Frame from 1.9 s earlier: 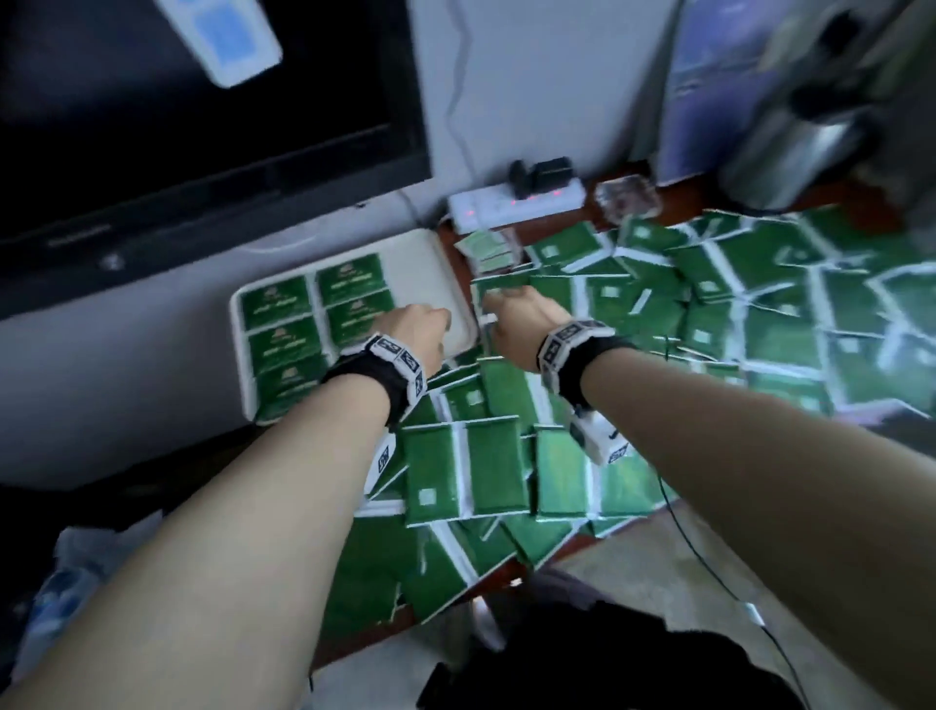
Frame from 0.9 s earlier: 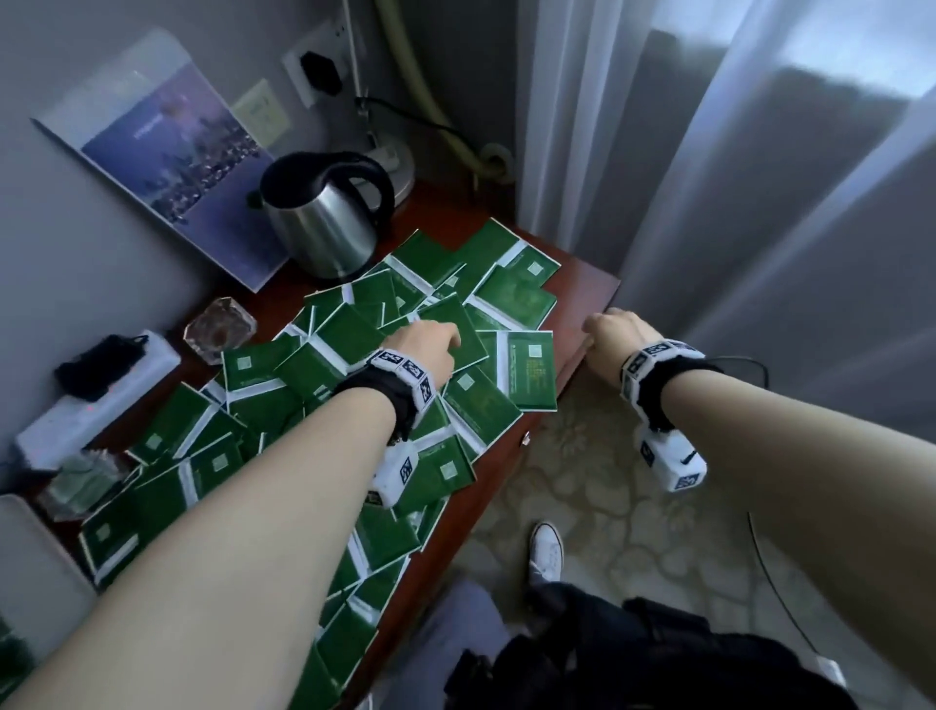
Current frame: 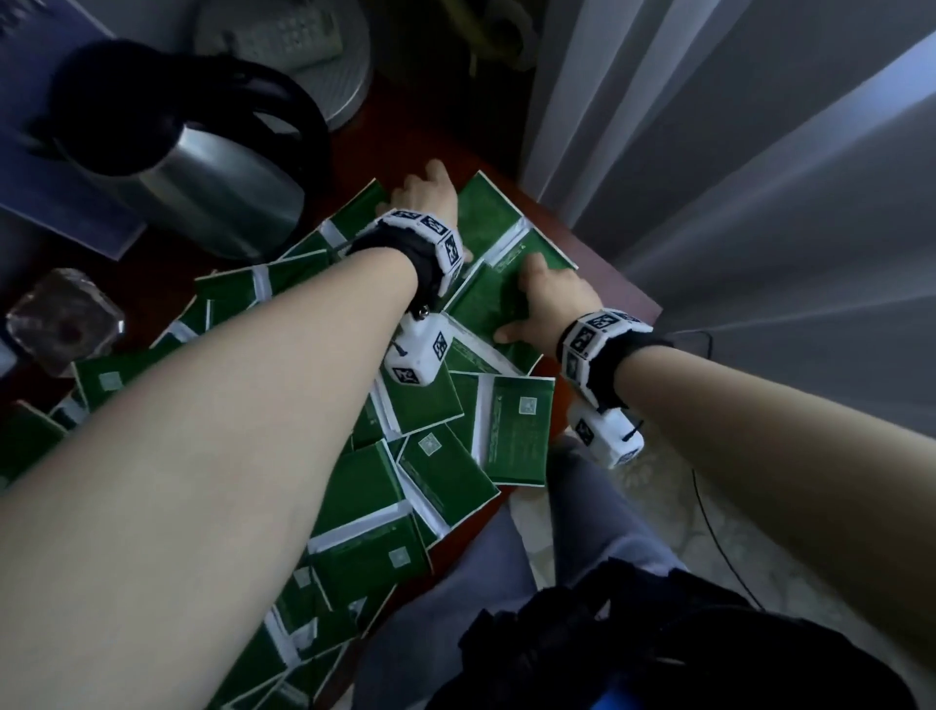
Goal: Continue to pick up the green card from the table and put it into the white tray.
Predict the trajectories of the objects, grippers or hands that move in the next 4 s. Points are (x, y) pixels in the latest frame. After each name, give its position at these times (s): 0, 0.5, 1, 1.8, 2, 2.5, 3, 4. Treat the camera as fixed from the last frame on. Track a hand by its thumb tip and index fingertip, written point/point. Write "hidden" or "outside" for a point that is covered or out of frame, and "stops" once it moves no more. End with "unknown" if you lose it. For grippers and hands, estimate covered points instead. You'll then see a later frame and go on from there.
green card: (500, 230) (483, 231) (517, 223) (517, 226) (524, 224) (540, 208) (508, 221) outside
green card: (487, 313) (532, 289) (548, 280) (527, 282) (529, 276) (570, 224) (583, 219) outside
left hand: (464, 255)/(428, 187) (467, 240)/(452, 205) (483, 272)/(484, 209) (500, 274)/(488, 216) (487, 255)/(488, 226) (494, 211)/(516, 180) (426, 238)/(486, 195) outside
right hand: (498, 340)/(529, 284) (562, 267)/(566, 239) (615, 255)/(592, 222) (593, 303)/(569, 227) (593, 295)/(568, 225) (634, 241)/(607, 202) (654, 284)/(656, 279) outside

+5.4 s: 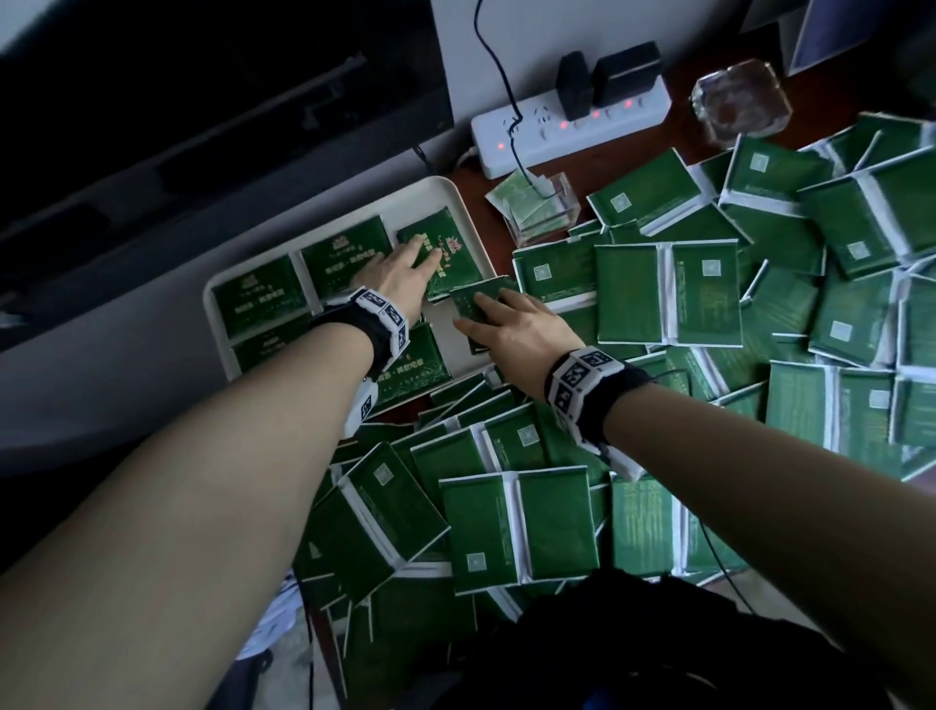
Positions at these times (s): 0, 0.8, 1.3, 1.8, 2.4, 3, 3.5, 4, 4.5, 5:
green card: (445, 252) (439, 236) (440, 232) (441, 228) (441, 227) (442, 234) (442, 234) (442, 234) hidden hidden
left hand: (401, 290)/(436, 242) (433, 291)/(427, 233) (433, 282)/(429, 227) (435, 278)/(428, 227) (431, 280)/(427, 226) (631, 331)/(632, 320) outside outside outside outside
right hand: (499, 349)/(457, 310) (476, 354)/(439, 321) (470, 358)/(446, 317) (495, 364)/(445, 316) (504, 361)/(452, 315) (737, 392)/(703, 378) outside outside outside outside

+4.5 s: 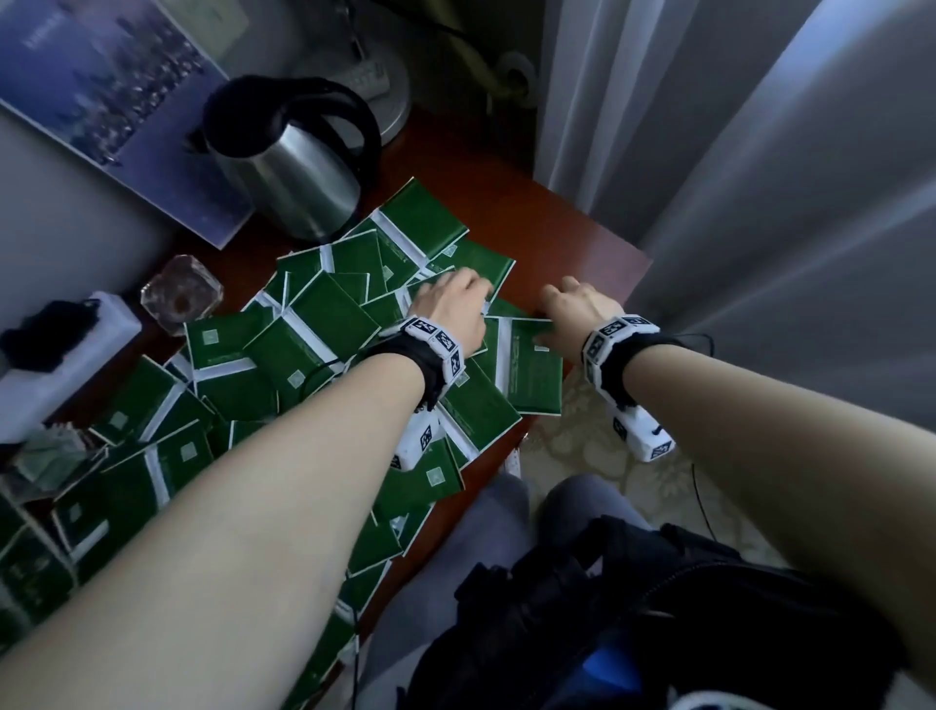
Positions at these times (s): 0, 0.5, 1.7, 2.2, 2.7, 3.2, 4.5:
green card: (484, 266) (495, 275) (503, 240) (527, 235) (524, 253) (548, 267) outside
green card: (522, 366) (529, 357) (593, 223) (595, 242) (580, 265) (600, 278) outside
left hand: (473, 311)/(487, 286) (464, 289)/(488, 248) (508, 213)/(483, 195) (518, 272)/(509, 219) (523, 288)/(519, 250) (543, 288)/(536, 262) outside
right hand: (538, 338)/(551, 307) (533, 341)/(537, 307) (574, 189)/(573, 188) (584, 200)/(575, 210) (591, 306)/(565, 238) (626, 306)/(582, 253) (16, 685)/outside

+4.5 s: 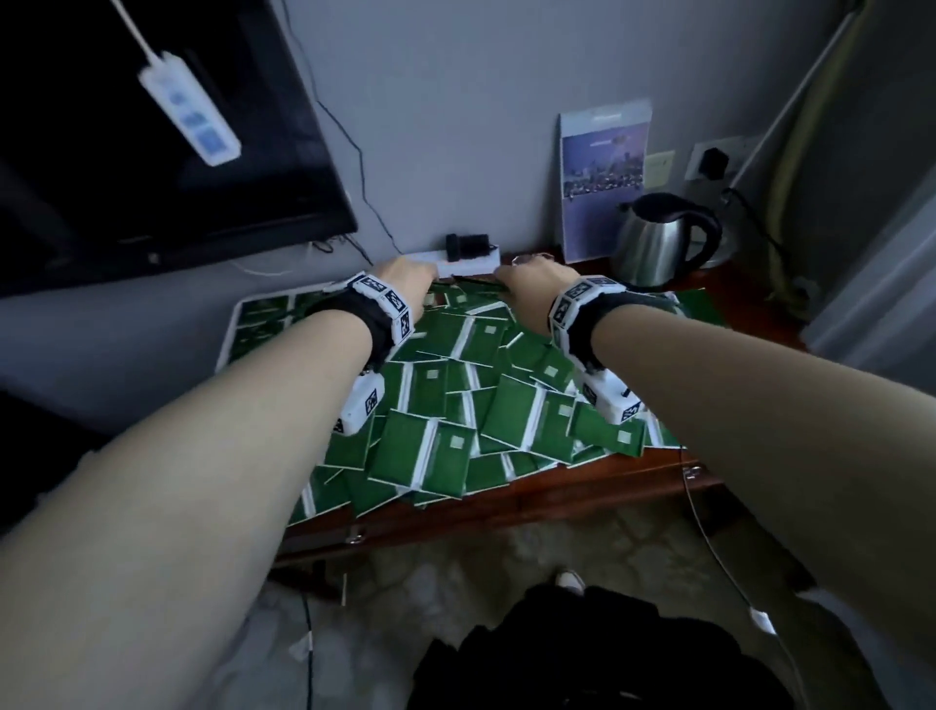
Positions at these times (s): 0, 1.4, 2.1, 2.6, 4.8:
green card: (439, 284) (258, 306) (260, 304) (265, 306) (267, 309)
green card: (486, 287) (297, 309) (311, 299) (314, 301) (319, 301)
left hand: (408, 292)/(433, 275) (222, 312)/(243, 312) (241, 319)/(263, 303) (246, 316)/(265, 302) unknown
right hand: (512, 292)/(496, 287) (318, 304)/(311, 300) (327, 310)/(300, 296) (326, 306)/(306, 289) unknown

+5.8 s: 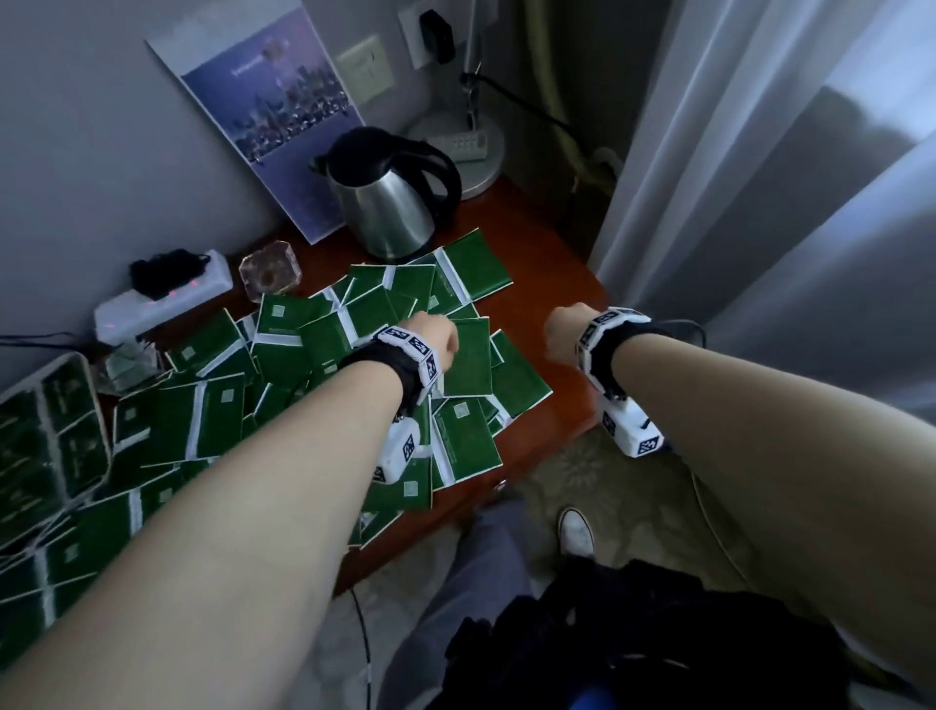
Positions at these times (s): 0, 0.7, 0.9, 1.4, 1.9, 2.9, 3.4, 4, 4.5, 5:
green card: (459, 272) (488, 287) (490, 287) (499, 281) (531, 266) (515, 263) (545, 267) (444, 266) (82, 455) outside
green card: (464, 359) (444, 356) (446, 355) (530, 324) (586, 284) (583, 286) (566, 271) (480, 263) (125, 444) outside
left hand: (441, 348)/(454, 352) (480, 260)/(507, 255) (482, 257)/(501, 252) (498, 264)/(507, 242) (510, 262)/(534, 231) (519, 299)/(534, 248) (520, 276)/(532, 257) (421, 275)/(423, 253) (92, 466)/(90, 437) outside
right hand: (542, 343)/(560, 340) (461, 358)/(497, 326) (462, 356)/(493, 340) (556, 311)/(565, 305) (608, 254)/(610, 256) (575, 297)/(577, 270) (588, 304)/(585, 271) (515, 272)/(488, 259) (195, 430)/(165, 405) outside

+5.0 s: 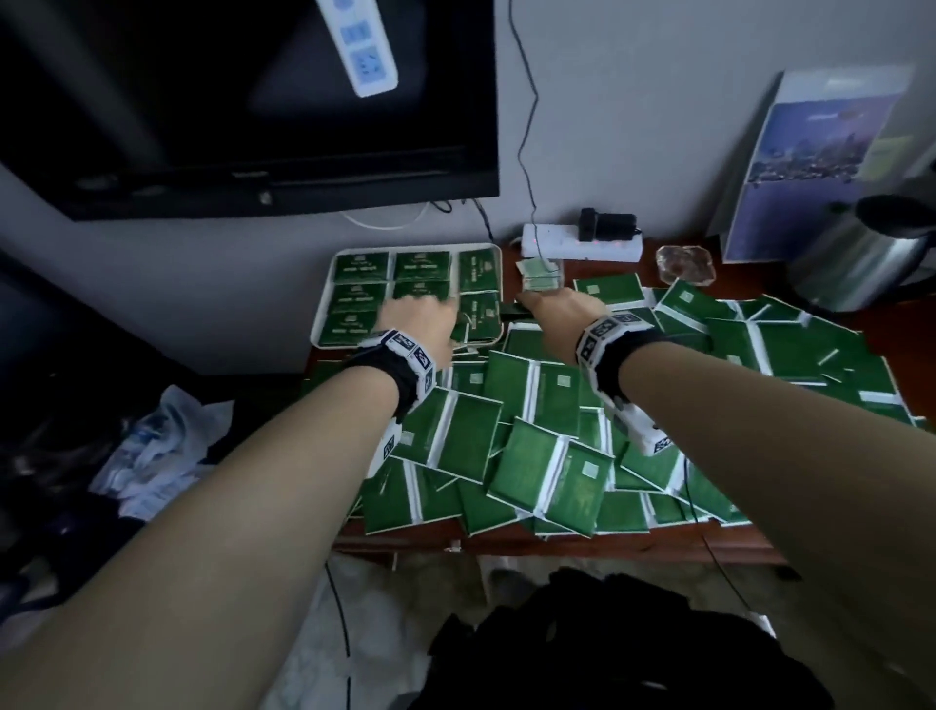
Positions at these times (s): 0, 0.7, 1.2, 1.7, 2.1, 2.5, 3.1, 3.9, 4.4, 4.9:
green card: (456, 318) (352, 270) (349, 280) (348, 283) (349, 283) (351, 283) (342, 280) hidden hidden hidden
green card: (515, 310) (403, 280) (398, 278) (398, 280) (400, 280) (402, 281) (402, 278) hidden hidden hidden
left hand: (437, 334)/(441, 313) (349, 303)/(358, 287) (351, 317)/(369, 289) (358, 316)/(369, 290) (363, 314)/(369, 290) (362, 314)/(368, 290) (442, 312)/(441, 317) (832, 484)/(828, 495) (881, 447)/(876, 454) (878, 383)/(876, 347)
right hand: (556, 320)/(526, 302) (434, 300)/(419, 289) (424, 307)/(409, 281) (424, 310)/(415, 284) (429, 308)/(421, 287) (428, 311)/(421, 285) (486, 313)/(484, 318) outside outside (921, 464)/outside

